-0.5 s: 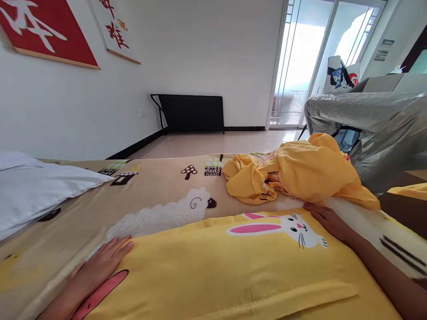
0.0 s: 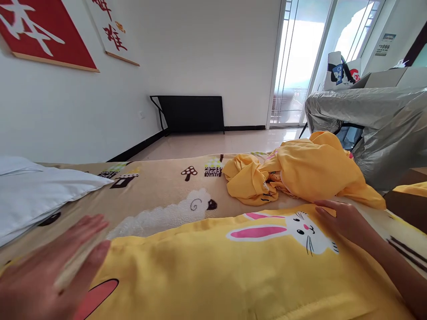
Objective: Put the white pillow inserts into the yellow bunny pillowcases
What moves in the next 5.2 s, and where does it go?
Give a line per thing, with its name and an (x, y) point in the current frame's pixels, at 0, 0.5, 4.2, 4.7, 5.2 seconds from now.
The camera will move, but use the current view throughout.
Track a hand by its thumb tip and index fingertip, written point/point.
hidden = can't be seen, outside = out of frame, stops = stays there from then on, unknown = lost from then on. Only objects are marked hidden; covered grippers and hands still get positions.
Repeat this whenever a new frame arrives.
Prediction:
pillow in yellow bunny pillowcase: (223, 271) (236, 273) (246, 302) outside outside
right hand: (317, 212)/(313, 208) (276, 281)/(257, 246) outside outside (329, 305)/(303, 264)

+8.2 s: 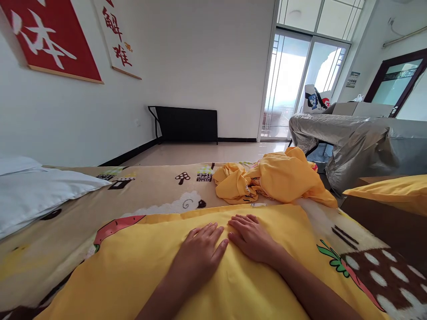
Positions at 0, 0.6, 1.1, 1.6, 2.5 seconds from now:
left hand: (226, 240)/(224, 230) (227, 240)/(225, 230) (226, 241)/(224, 231) (225, 240)/(224, 230) (233, 233)/(229, 227)
right hand: (230, 233)/(227, 228) (230, 233)/(227, 227) (230, 232)/(227, 227) (231, 232)/(227, 227) (248, 212)/(247, 220)

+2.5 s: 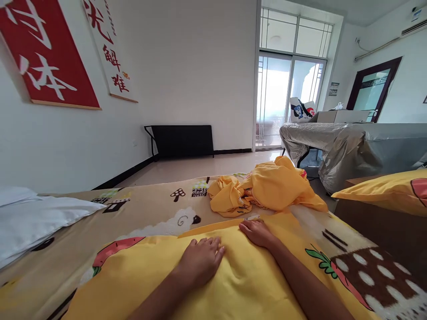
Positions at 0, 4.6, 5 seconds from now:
pillow in yellow bunny pillowcase: (223, 280) outside (217, 295)
left hand: (225, 245)/(222, 241) (197, 243)/(197, 235) (210, 238)/(208, 244)
right hand: (241, 224)/(242, 231) (241, 251)/(237, 237) (226, 235)/(230, 241)

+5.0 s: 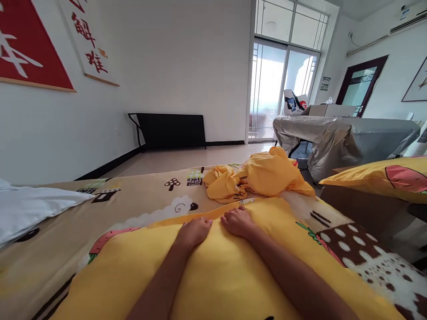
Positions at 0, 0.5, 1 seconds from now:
pillow in yellow bunny pillowcase: (217, 271) (213, 266) (220, 260)
left hand: (209, 223)/(206, 229) (137, 238)/(142, 243) unknown
right hand: (224, 219)/(227, 225) (265, 200)/(265, 207) (266, 200)/(263, 201)

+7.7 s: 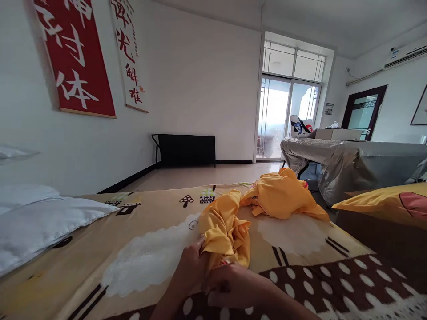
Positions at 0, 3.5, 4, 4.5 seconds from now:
empty yellow bunny pillowcase: (224, 233) hidden (208, 282) (208, 284)

